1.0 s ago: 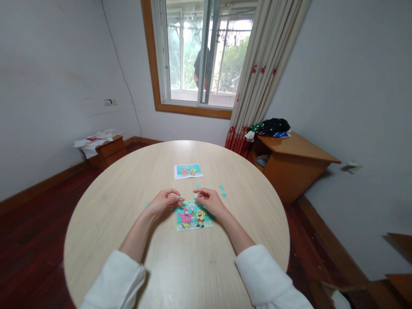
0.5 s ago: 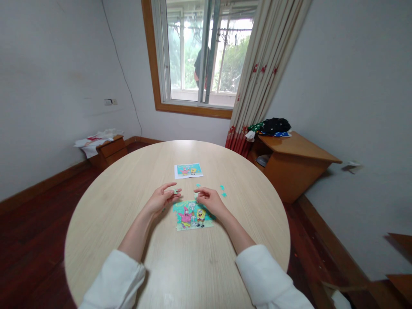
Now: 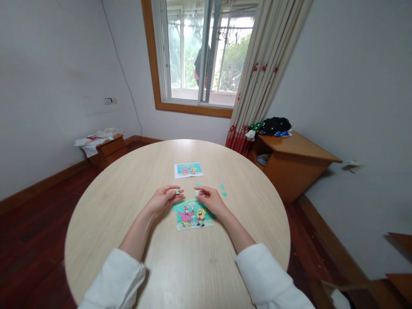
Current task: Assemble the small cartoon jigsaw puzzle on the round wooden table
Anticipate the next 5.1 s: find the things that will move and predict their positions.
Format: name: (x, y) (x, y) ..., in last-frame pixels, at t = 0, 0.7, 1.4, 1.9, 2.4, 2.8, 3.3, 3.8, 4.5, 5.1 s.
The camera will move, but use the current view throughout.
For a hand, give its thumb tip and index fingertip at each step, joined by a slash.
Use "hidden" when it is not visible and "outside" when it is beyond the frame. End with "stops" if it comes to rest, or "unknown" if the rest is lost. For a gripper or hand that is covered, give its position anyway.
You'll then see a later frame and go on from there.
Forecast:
partly assembled cartoon jigsaw puzzle: (194, 215) (194, 215) (194, 215) (194, 215) (194, 215) (194, 215) (194, 215) (194, 215) (191, 218) (191, 224)
small turquoise jigsaw piece: (177, 191) (170, 185) (164, 185) (170, 192) (164, 205) (164, 216) (165, 220) hidden hidden hidden
small pale green jigsaw piece: (196, 193) (212, 182) (213, 183) (212, 191) (213, 202) (214, 208) (213, 215) hidden hidden hidden
left hand: (178, 191)/(179, 189) (170, 187)/(170, 180) (165, 185)/(165, 181) (171, 192)/(170, 189) (166, 205)/(166, 202) (165, 216)/(167, 213) (164, 221)/(168, 217) (165, 230)/(170, 224) (164, 233)/(167, 231) (173, 239)/(176, 239)
right hand: (198, 197)/(193, 190) (209, 183)/(213, 181) (212, 184)/(215, 182) (210, 191)/(213, 190) (211, 204)/(216, 201) (213, 210)/(216, 206) (212, 219)/(214, 213) (210, 232)/(211, 228) (211, 239)/(207, 233) (207, 245)/(202, 238)

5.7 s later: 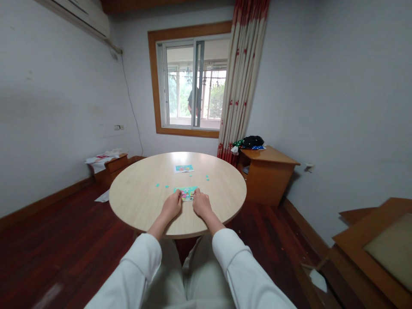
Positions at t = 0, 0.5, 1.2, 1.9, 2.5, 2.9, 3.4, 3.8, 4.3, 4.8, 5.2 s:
left hand: (180, 197)/(183, 196) (178, 194)/(179, 195) (174, 193)/(174, 194) (174, 194)/(174, 196) (175, 195)/(173, 198) (175, 196)/(174, 198) (170, 192)/(168, 195) (167, 192)/(166, 196) stops
right hand: (196, 195)/(194, 194) (196, 195)/(195, 194) (197, 194)/(196, 194) (200, 194)/(198, 194) (200, 195)/(198, 196) (200, 195)/(198, 196) (203, 193)/(201, 190) (204, 192)/(203, 190) stops

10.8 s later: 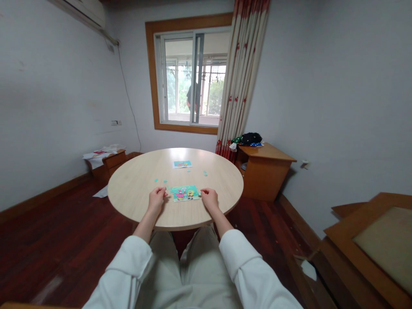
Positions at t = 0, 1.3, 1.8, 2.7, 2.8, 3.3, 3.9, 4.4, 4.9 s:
left hand: (167, 187)/(166, 190) (168, 186)/(166, 191) (168, 187)/(167, 192) (166, 193)/(167, 198) (166, 192)/(167, 198) (167, 193)/(167, 199) (163, 194)/(164, 198) stops

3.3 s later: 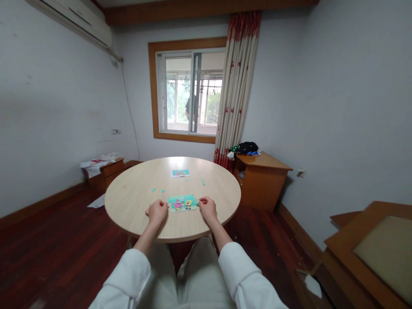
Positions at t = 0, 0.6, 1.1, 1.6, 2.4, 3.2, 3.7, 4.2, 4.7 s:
small pale green jigsaw piece: (198, 202) (197, 201) (197, 202) (196, 202) (196, 202) (185, 203) (178, 204) stops
left hand: (165, 203)/(165, 209) (161, 204)/(161, 208) (160, 204)/(161, 208) (160, 204)/(160, 208) (160, 205)/(160, 209) (175, 208)/(174, 206) stops
right hand: (199, 202)/(199, 201) (199, 202)/(198, 202) (198, 203)/(197, 202) (197, 203)/(196, 203) (197, 204)/(196, 203) (185, 203)/(184, 203) (178, 205)/(178, 205) stops

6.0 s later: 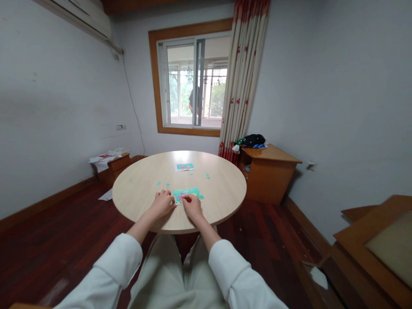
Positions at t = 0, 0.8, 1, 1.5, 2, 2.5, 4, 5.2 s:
small pale green jigsaw piece: (182, 197) (182, 197) (182, 197) (182, 197) (182, 198) (183, 197) (183, 197) (199, 195)
left hand: (175, 205)/(174, 205) (169, 210)/(176, 207) (170, 210)/(177, 208) (172, 208)/(176, 205) (171, 206)/(175, 202) (157, 201)/(162, 199) (168, 201)/(168, 200) (191, 199)/(192, 199)
right hand: (183, 199)/(180, 199) (183, 199)/(180, 199) (183, 199)/(181, 199) (183, 199)/(180, 199) (183, 199)/(180, 199) (184, 199)/(181, 199) (183, 199)/(181, 199) (199, 195)/(198, 193)

